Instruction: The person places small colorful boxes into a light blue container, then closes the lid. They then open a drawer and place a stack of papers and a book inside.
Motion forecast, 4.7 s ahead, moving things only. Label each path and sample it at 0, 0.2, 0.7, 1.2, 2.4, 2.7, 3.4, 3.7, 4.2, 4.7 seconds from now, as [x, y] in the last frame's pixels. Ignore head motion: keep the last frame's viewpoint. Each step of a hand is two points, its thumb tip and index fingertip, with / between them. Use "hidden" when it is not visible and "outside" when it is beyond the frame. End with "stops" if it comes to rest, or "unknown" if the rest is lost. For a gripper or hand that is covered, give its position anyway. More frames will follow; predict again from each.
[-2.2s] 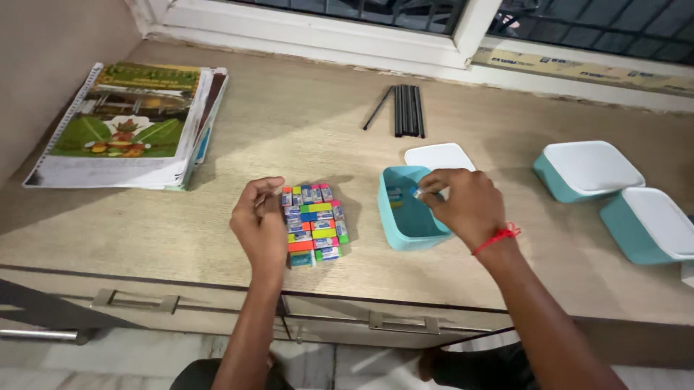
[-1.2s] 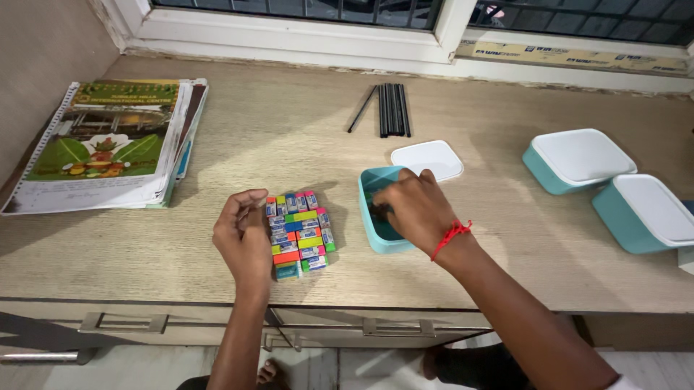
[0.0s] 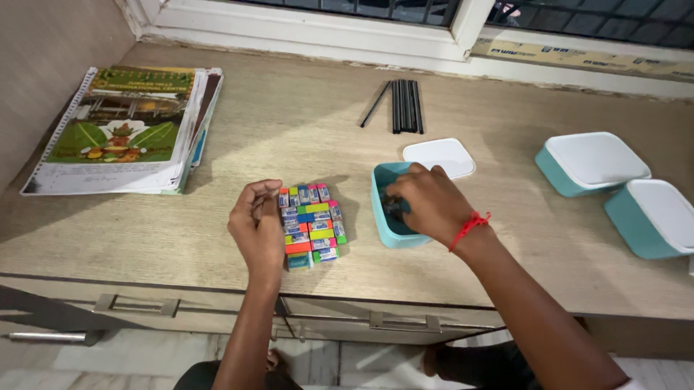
green eraser in printed sleeve: [339, 232] [339, 232] [339, 232] [339, 232] [405, 209] [396, 210] [392, 209] stops
right hand: [410, 216]/[392, 198] [412, 217]/[392, 199] [377, 198]/[379, 191] [349, 249]/[329, 212] [400, 219]/[399, 191] [402, 220]/[393, 189] [403, 213]/[393, 197] [407, 214]/[397, 208] [402, 217]/[402, 220] [337, 232]/[330, 198]

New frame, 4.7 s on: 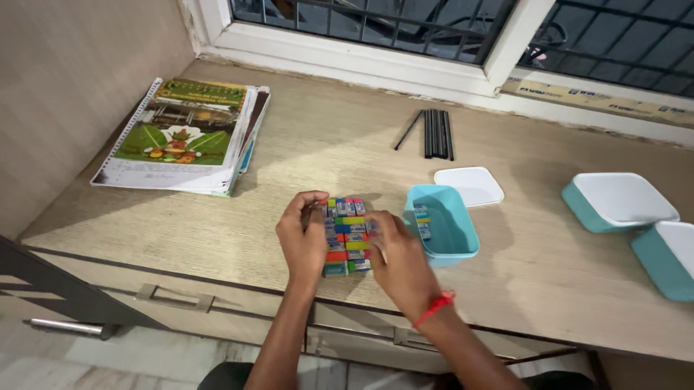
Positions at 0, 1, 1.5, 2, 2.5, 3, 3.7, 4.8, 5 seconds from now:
pink eraser in printed sleeve: [371, 226] [396, 248] [446, 233] [432, 238] [428, 240] [429, 242] stops
right hand: [370, 246]/[368, 214] [389, 255]/[403, 234] [436, 240]/[446, 221] [434, 245]/[431, 240] [437, 242]/[429, 235] [440, 240]/[432, 239] [368, 232]/[362, 196] [372, 219]/[371, 206] [377, 221]/[370, 206]

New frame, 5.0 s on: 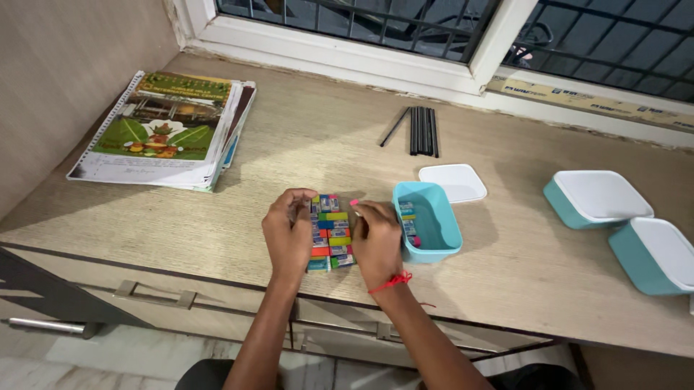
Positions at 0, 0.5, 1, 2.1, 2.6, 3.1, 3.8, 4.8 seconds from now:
pink eraser in printed sleeve: [356, 207] [427, 219] [427, 219] [424, 229] stops
right hand: [362, 217]/[355, 203] [429, 227]/[433, 200] [428, 226]/[418, 201] [433, 234]/[415, 202] [438, 234]/[413, 202] [447, 240]/[416, 192] [356, 233]/[339, 200] [340, 201]/[339, 170]

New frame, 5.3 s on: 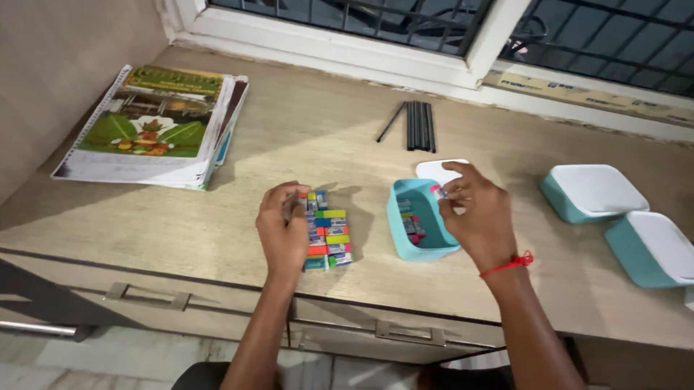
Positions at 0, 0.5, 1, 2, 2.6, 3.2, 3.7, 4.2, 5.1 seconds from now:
pink eraser in printed sleeve: [439, 192] [423, 201] [416, 205] hidden [416, 209] stops
blue eraser in printed sleeve: [322, 199] [322, 199] [322, 199] [322, 199] [322, 199] [322, 199] [327, 191] [408, 179] [428, 211]
right hand: [442, 197]/[441, 163] [427, 208]/[418, 185] [423, 207]/[413, 194] [425, 215]/[412, 196] [414, 196]/[412, 183] [347, 220]/[324, 202] [335, 198]/[328, 184] [412, 193]/[408, 169] [431, 219]/[432, 215]

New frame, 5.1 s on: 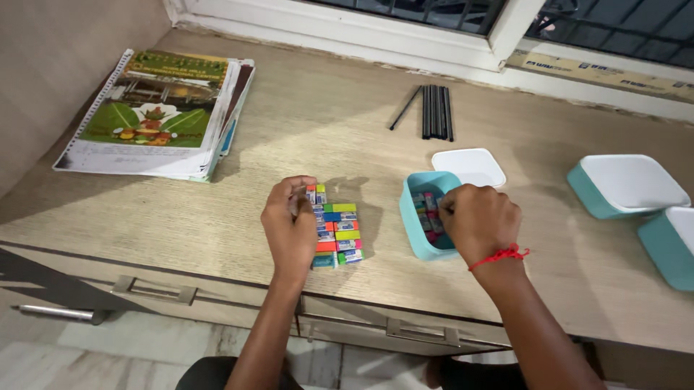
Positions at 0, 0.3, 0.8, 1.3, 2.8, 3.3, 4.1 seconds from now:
yellow eraser in printed sleeve: [321, 194] [321, 194] [321, 194] [321, 194] [454, 182] [451, 225] hidden
left hand: [303, 203]/[310, 182] [302, 207]/[310, 183] [301, 204]/[309, 182] [302, 207]/[310, 184] [307, 202]/[304, 176] stops
right hand: [444, 212]/[445, 207] [447, 213]/[441, 209] [458, 216]/[454, 218] [411, 200]/[407, 193] [454, 193]/[459, 174] [458, 229]/[453, 227] [454, 235]/[450, 232]

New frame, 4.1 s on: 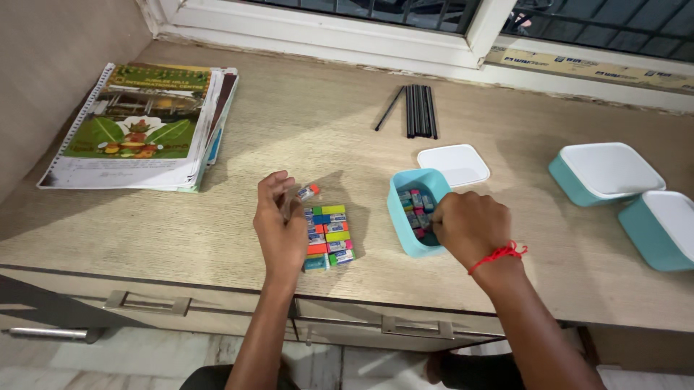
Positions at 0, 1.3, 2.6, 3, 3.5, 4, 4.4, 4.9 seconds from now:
orange eraser in printed sleeve: [308, 192] [308, 192] [434, 229] [436, 244] [434, 247] [429, 246] [429, 246] hidden
left hand: [294, 203]/[286, 174] [306, 200]/[300, 177] [426, 230]/[439, 218] [437, 249]/[441, 226] [426, 240]/[430, 235] [374, 205]/[382, 196] [288, 219]/[296, 208] [284, 214]/[293, 206]
right hand: [441, 227]/[437, 225] [448, 220]/[481, 181] [486, 219]/[473, 211] [490, 223]/[471, 222] [496, 227]/[468, 234] [471, 222]/[457, 217] [442, 228]/[445, 204] [437, 232]/[440, 207]

